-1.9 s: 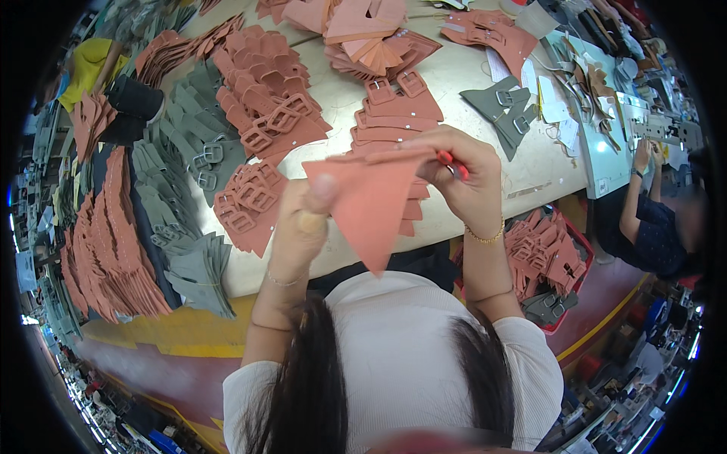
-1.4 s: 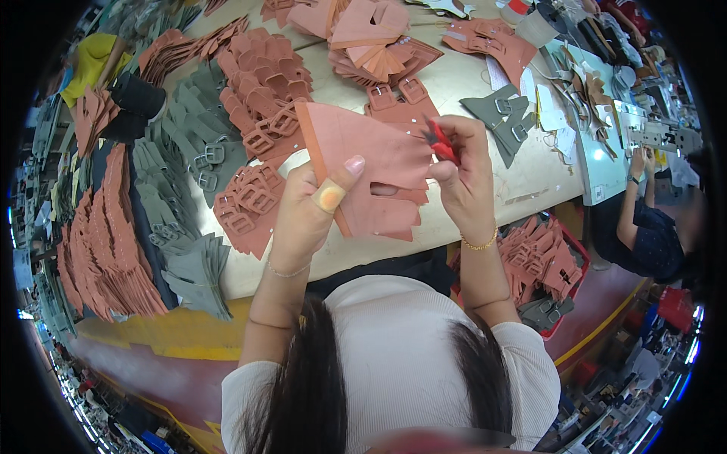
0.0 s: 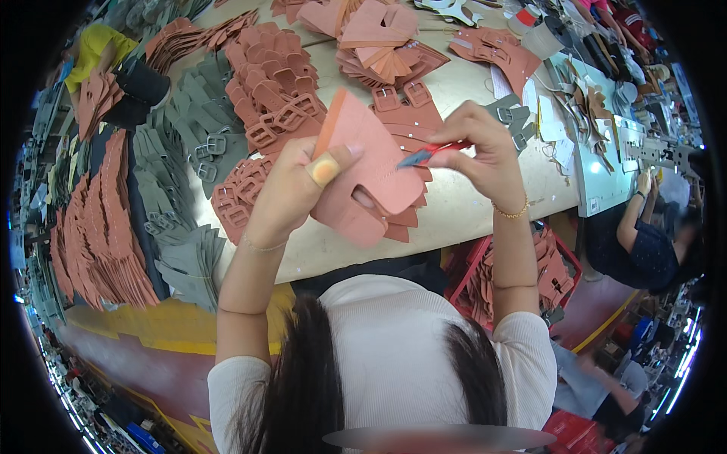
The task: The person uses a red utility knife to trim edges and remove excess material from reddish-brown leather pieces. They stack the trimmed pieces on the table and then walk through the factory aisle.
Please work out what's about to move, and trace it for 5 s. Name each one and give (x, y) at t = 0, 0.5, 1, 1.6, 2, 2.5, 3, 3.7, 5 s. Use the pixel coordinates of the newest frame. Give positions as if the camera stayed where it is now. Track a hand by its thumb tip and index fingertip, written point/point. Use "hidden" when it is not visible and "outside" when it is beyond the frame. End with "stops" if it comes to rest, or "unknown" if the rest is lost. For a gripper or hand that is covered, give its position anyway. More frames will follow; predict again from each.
pink-backed slotted leather piece: (361, 173) (366, 158) (368, 159) (374, 163) (379, 154) (379, 28) stops
red thread snips: (431, 153) (404, 174) (407, 171) (411, 173) (406, 173) (504, 161) (489, 137) (433, 117) (469, 154)
left hand: (353, 141)/(363, 154) (348, 113)/(369, 126) (360, 117)/(376, 131) (370, 118)/(382, 128) (376, 109)/(386, 128) (435, 131)/(440, 102) (421, 157)/(423, 119) (380, 149)/(364, 114) (367, 243)/(355, 187)
right hand: (431, 163)/(434, 136) (406, 194)/(401, 154) (408, 186)/(403, 156) (414, 187)/(411, 157) (414, 178)/(412, 156) (504, 165)/(506, 155) (489, 143)/(478, 146) (423, 126)/(436, 124) (435, 112)/(447, 82)

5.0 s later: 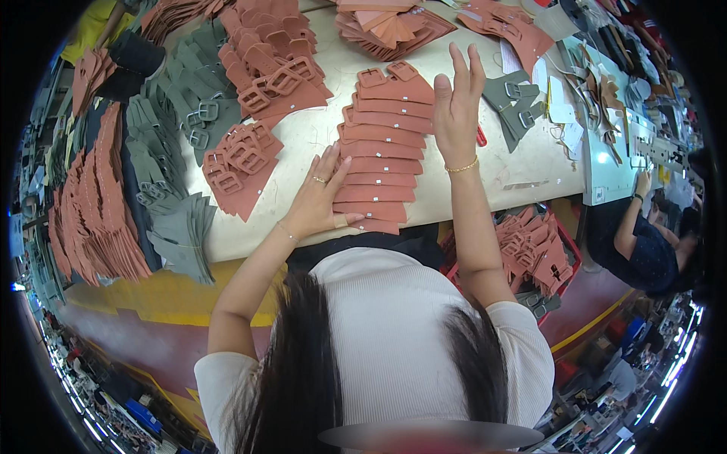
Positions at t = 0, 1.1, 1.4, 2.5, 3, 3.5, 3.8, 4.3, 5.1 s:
left hand: (361, 213)/(350, 153) (242, 195)/(223, 190) (243, 185)/(223, 186) (242, 185)/(227, 185) stops
right hand: (438, 77)/(452, 47) (458, 132)/(471, 114) (441, 123)/(449, 105) (433, 137)/(409, 109) (423, 157)/(401, 131) (418, 178)/(394, 151) (412, 192)/(388, 166) (389, 218)/(379, 199) (378, 232)/(378, 213)

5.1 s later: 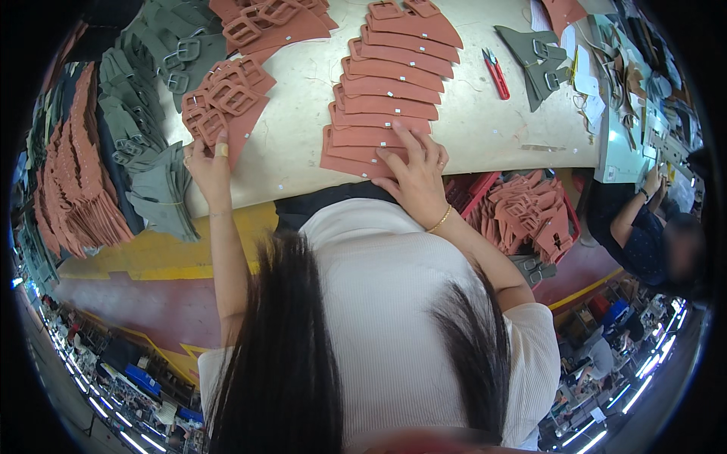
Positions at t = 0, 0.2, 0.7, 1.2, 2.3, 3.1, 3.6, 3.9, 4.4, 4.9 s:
reddish leather piece with buckles: (225, 126) (228, 134) (276, 157) (263, 181) hidden hidden hidden hidden hidden hidden
reddish leather piece with buckles: (354, 168) (354, 168) (343, 172) (244, 152) (154, 192) (146, 198) stops
left hand: (223, 134)/(212, 131) (225, 142)/(216, 128) (259, 155)/(263, 149) (232, 157)/(262, 160) (138, 201)/(142, 197) (201, 142)/(195, 139) (208, 138)/(199, 141) stops
right hand: (381, 181)/(383, 160) (378, 182)/(380, 171) (394, 176)/(391, 172) (296, 162)/(278, 161) (317, 169)/(311, 163) (406, 96)/(396, 79) (453, 46)/(435, 18) (449, 56)/(428, 27) (446, 78)/(428, 49) (443, 92)/(422, 62)

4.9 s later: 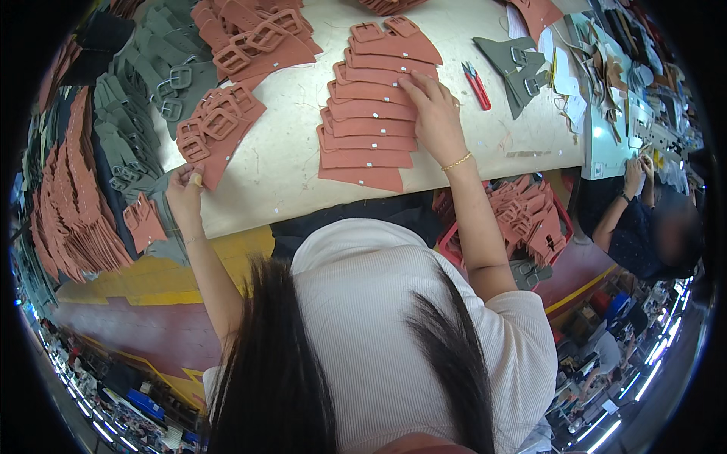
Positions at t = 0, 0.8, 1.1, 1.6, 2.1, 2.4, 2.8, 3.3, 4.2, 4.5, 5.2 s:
reddish leather piece with buckles: (211, 148) (211, 148) (211, 148) (211, 149) (213, 162) (245, 188) (253, 192) (246, 208) hidden hidden hidden
reddish leather piece with buckles: (361, 178) (361, 178) (361, 178) (361, 178) (361, 178) (361, 178) (270, 165) (265, 179) (149, 209) (152, 211) (139, 217)
left hand: (200, 163)/(193, 166) (200, 163)/(193, 166) (200, 163)/(193, 167) (201, 165)/(193, 168) (206, 173)/(205, 167) (219, 188)/(223, 178) (217, 170)/(243, 180) (245, 181)/(254, 175) (135, 222)/(133, 209) (139, 225)/(133, 211) (212, 164)/(191, 153)
right hand: (427, 108)/(405, 80) (410, 135)/(392, 109) (405, 147)/(387, 121) (393, 174)/(381, 149) (385, 189)/(388, 180) (385, 182)/(388, 180) (317, 168)/(312, 160) (300, 199)/(293, 193) (319, 183)/(314, 177) (324, 175)/(321, 169) (439, 70)/(430, 52)

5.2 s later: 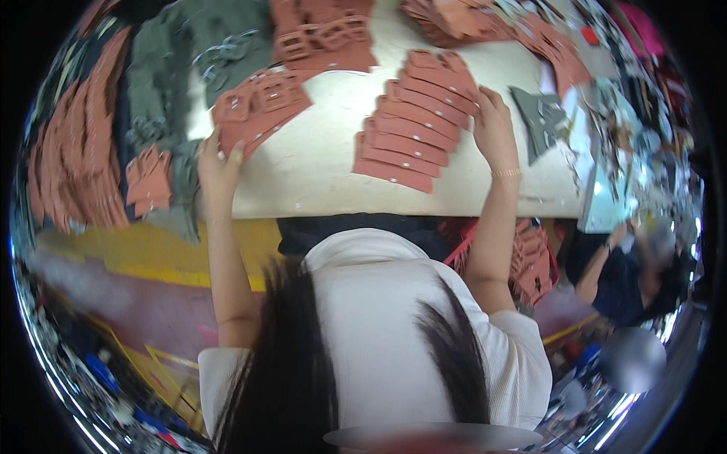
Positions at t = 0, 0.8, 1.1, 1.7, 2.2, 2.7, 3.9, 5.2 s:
reddish leather piece with buckles: (250, 119) (250, 119) (250, 119) (250, 121) (252, 124) (295, 176) (278, 199) (185, 184)
reddish leather piece with buckles: (392, 176) (392, 176) (392, 176) (392, 176) (392, 176) (384, 151) (292, 176) (240, 164)
left hand: (240, 144)/(220, 127) (229, 139)/(225, 140) (234, 139)/(224, 138) (238, 142)/(224, 137) (242, 142)/(229, 135) (275, 177)/(276, 166) (270, 188)/(268, 174) (196, 196)/(180, 163)
right hand: (476, 109)/(472, 91) (464, 119)/(453, 95) (455, 135)/(444, 109) (431, 165)/(430, 139) (417, 189)/(418, 178) (413, 169)/(410, 162) (329, 209)/(324, 198) (285, 213)/(275, 210)

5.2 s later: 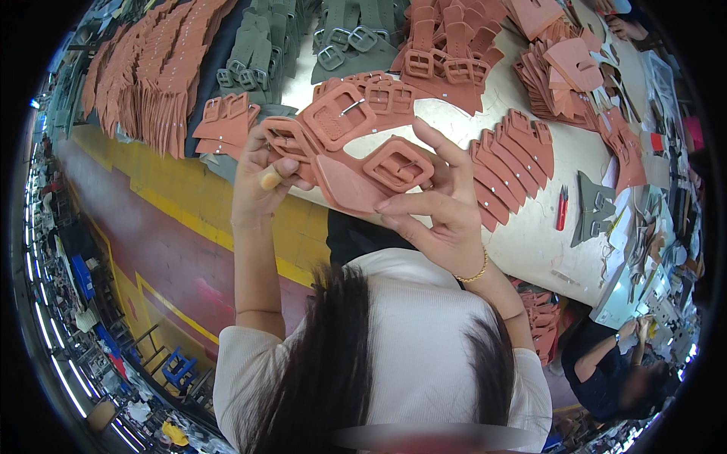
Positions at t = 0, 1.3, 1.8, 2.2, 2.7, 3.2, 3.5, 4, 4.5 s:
reddish leather piece with buckles: (293, 145) (293, 168) (301, 177) hidden hidden hidden hidden hidden hidden
reddish leather piece with buckles: (361, 153) (350, 159) (349, 159) (232, 88) (226, 109) stops
left hand: (290, 161)/(284, 122) (299, 156)/(296, 121) (299, 149)/(293, 116) (203, 84)/(186, 62) (206, 110)/(200, 104) (189, 110)/(174, 109) (275, 115)/(276, 109) (326, 126)/(309, 109) (322, 125)/(304, 113)
right hand: (384, 215)/(383, 209) (409, 181)/(435, 124) (407, 180)/(433, 127) (403, 191)/(407, 154) (427, 194)/(425, 178) (451, 188)/(448, 178) (489, 189)/(491, 169) (529, 200)/(530, 168) (503, 209)/(506, 185)

